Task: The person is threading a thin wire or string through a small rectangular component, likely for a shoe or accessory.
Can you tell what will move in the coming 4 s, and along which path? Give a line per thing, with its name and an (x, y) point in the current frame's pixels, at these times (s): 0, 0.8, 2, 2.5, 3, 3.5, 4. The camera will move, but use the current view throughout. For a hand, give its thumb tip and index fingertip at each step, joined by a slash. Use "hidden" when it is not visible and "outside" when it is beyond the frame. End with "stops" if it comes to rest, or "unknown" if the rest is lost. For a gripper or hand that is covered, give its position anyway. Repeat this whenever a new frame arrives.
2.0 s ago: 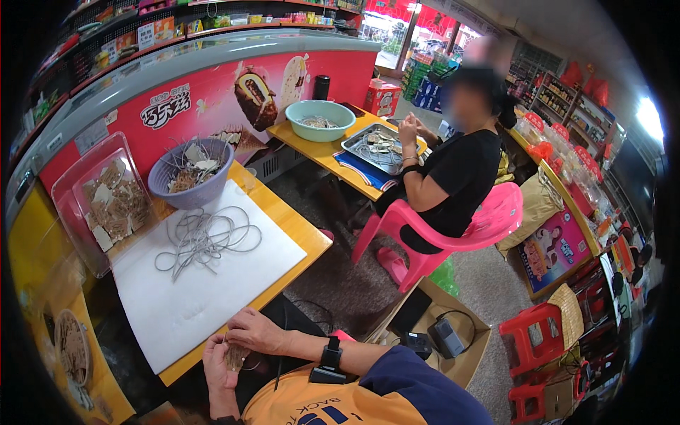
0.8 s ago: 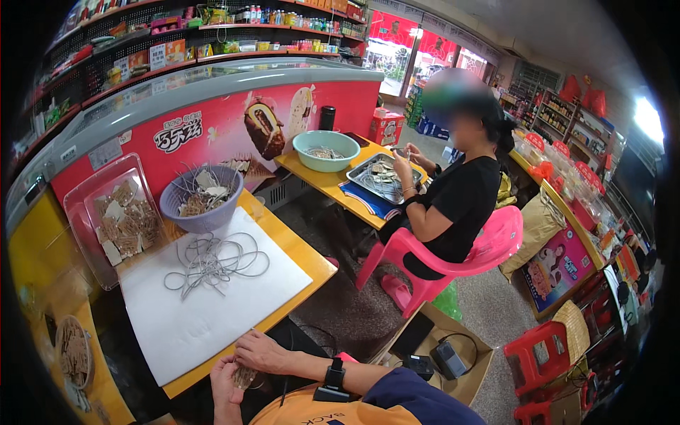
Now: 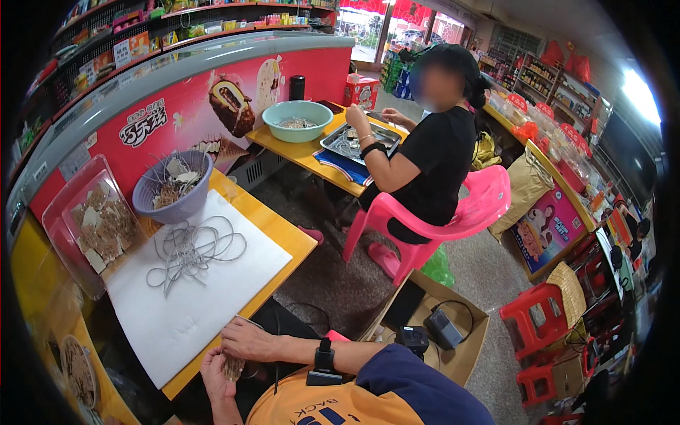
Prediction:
gray cord: (253, 323) (239, 319) (229, 337) (247, 323) (241, 316) (253, 325) (240, 316)
left hand: (222, 353)/(221, 347) (220, 353)/(218, 346) (221, 348)/(224, 342) (230, 355)/(230, 349) (221, 351)/(220, 345) (206, 350)/(205, 345) (214, 350)/(213, 344)
right hand: (228, 349)/(229, 344) (223, 339)/(222, 334) (231, 340)/(227, 333) (237, 352)/(231, 348) (226, 345)/(222, 335) (216, 346)/(216, 336) (224, 344)/(223, 336)

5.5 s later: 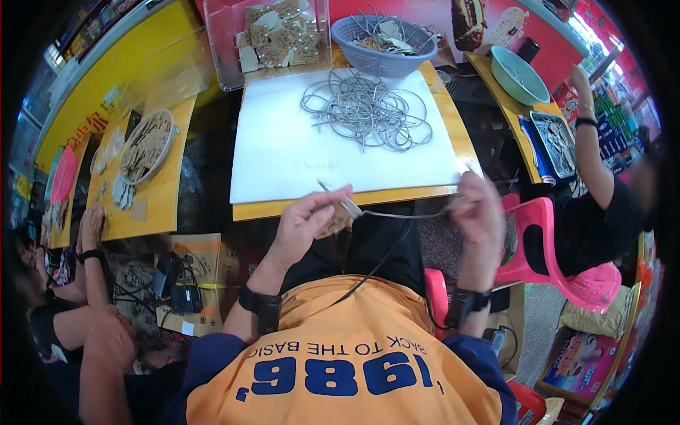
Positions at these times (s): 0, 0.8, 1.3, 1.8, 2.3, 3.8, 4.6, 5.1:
brown cardboard tag: (336, 219) (347, 265) (345, 264) (345, 246) (334, 244) (340, 237) (344, 216) (341, 225)
gray cord: (395, 216) (359, 219) (362, 219) (430, 201) (411, 202) (345, 226) (350, 223) (347, 234)
left hand: (326, 206)/(337, 191) (345, 260)/(359, 259) (341, 257)/(357, 253) (348, 239)/(358, 231) (338, 232)/(349, 230) (331, 229)/(342, 233) (334, 231)/(338, 223) (331, 238)/(336, 231)
right hand: (468, 177)/(465, 169) (375, 187)/(362, 186) (379, 187)/(365, 186) (506, 163)/(501, 154) (480, 159)/(473, 152) (361, 231)/(358, 223) (359, 221)/(357, 212) (355, 233)/(353, 224)

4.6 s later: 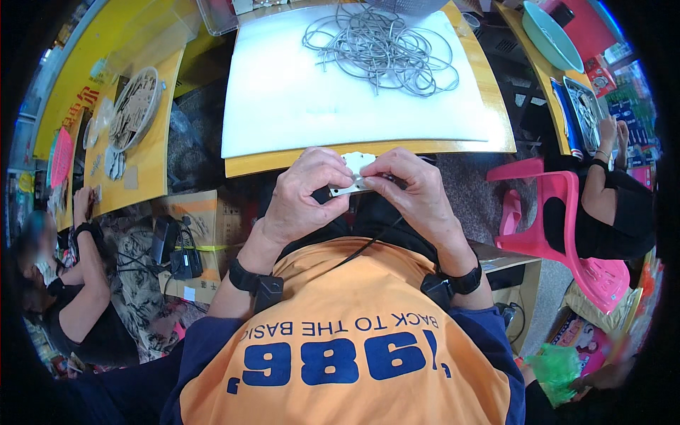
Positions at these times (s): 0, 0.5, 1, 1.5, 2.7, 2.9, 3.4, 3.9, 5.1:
brown cardboard tag: (353, 174) (349, 184) (348, 191) (351, 198) (351, 196) (353, 191) (357, 191) (357, 191) (347, 183)
gray cord: (359, 183) (356, 195) (359, 190) (352, 186) (429, 171) (371, 171) (414, 171) (401, 143) (384, 148)
left hand: (340, 191)/(345, 183) (337, 199)/(343, 192) (344, 192)/(347, 182) (347, 185)/(356, 183) (342, 180)/(354, 176) (345, 178)/(356, 175) (343, 180)/(351, 180) (344, 186)/(348, 170) (342, 179)/(343, 170)
right hand: (370, 180)/(369, 170) (365, 194)/(363, 183) (367, 195)/(367, 185) (370, 193)/(358, 183) (368, 189)/(366, 178) (390, 176)/(390, 177) (531, 148)/(517, 124) (392, 159)/(383, 174) (369, 184)/(369, 177)

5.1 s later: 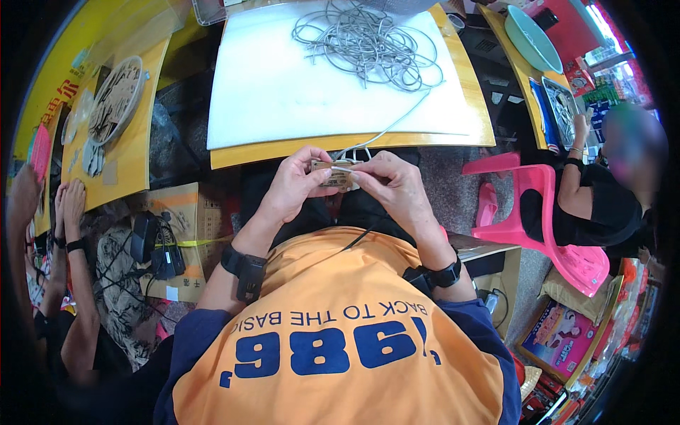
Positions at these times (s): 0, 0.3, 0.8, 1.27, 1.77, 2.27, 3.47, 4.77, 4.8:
gray cord: (372, 139) (368, 144) (369, 146) (362, 148) (365, 152) (362, 165) (363, 170) (367, 146) (366, 144)
left hand: (329, 170)/(329, 162) (329, 168)/(330, 159) (334, 172)/(332, 162) (329, 173)/(329, 166) (329, 179)/(331, 169) (337, 188)/(340, 182) (335, 193)/(340, 187) (334, 175)/(328, 169) (332, 172)/(326, 167)
right hand: (358, 174)/(357, 167) (354, 175)/(357, 173) (355, 174)/(361, 177) (352, 169)/(352, 158) (351, 173)/(349, 164) (349, 179)/(349, 166) (348, 187)/(350, 170) (411, 137)/(411, 129) (394, 147)/(394, 142)

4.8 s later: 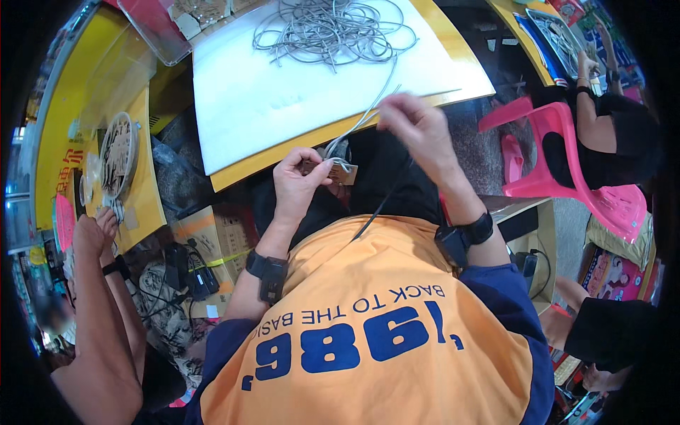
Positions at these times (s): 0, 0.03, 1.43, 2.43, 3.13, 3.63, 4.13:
brown cardboard tag: (336, 172) (335, 171) (356, 183) (352, 202) (344, 189) (342, 183) (344, 181)
gray cord: (356, 125) (355, 124) (358, 126) (400, 176) (392, 199) stops
left hand: (330, 164)/(323, 159) (328, 161)/(321, 158) (334, 167)/(331, 160) (333, 190)/(341, 185) (329, 185)/(327, 180) (328, 190)/(324, 181) (326, 184)/(325, 177)
right hand: (392, 104)/(392, 96) (378, 120)/(378, 114) (374, 107)/(365, 111) (421, 99)/(414, 105) (346, 168)/(342, 162) (347, 172)/(345, 164) (349, 175)/(346, 169)

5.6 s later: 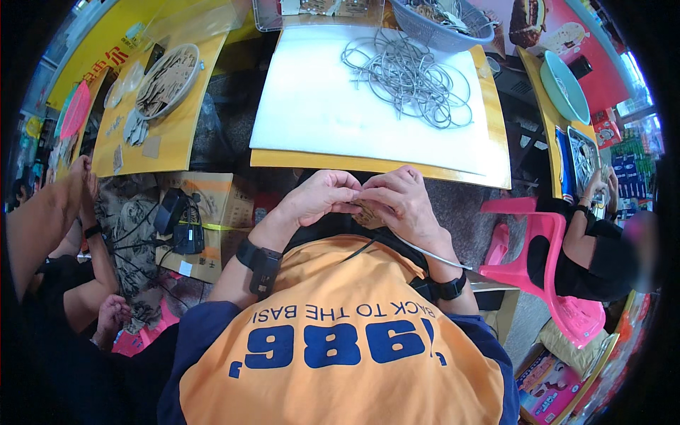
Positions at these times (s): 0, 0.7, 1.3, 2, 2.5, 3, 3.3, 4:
brown cardboard tag: (368, 215) (358, 204) (362, 195) (355, 168) (348, 149) (345, 148) (344, 148) (355, 148)
gray cord: (416, 249) (400, 214) (381, 142) (383, 135) (354, 132) (354, 133) (353, 136) (362, 135)
left hand: (355, 192)/(361, 191) (349, 179)/(353, 176) (349, 175)/(352, 172) (337, 151)/(336, 147) (332, 143)/(331, 137) (328, 144)/(327, 137) (328, 142)/(327, 137) (347, 144)/(343, 142)
right hand: (370, 202)/(365, 191) (362, 181)/(359, 172) (434, 90)/(430, 80) (444, 115)/(437, 105) (347, 162)/(348, 167) (357, 154)/(351, 165) (355, 156)/(353, 165) (361, 140)/(364, 134)

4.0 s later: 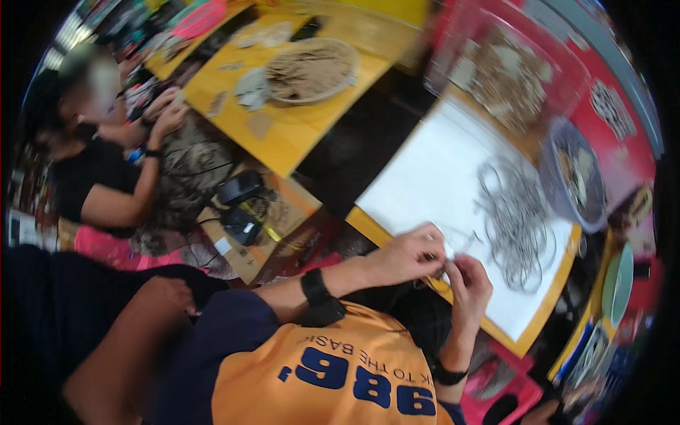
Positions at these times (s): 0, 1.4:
gray cord: (450, 258) (481, 284)
left hand: (436, 262)/(434, 258) (438, 280)/(438, 275)
right hand: (447, 263)/(452, 257) (523, 273)/(525, 259)

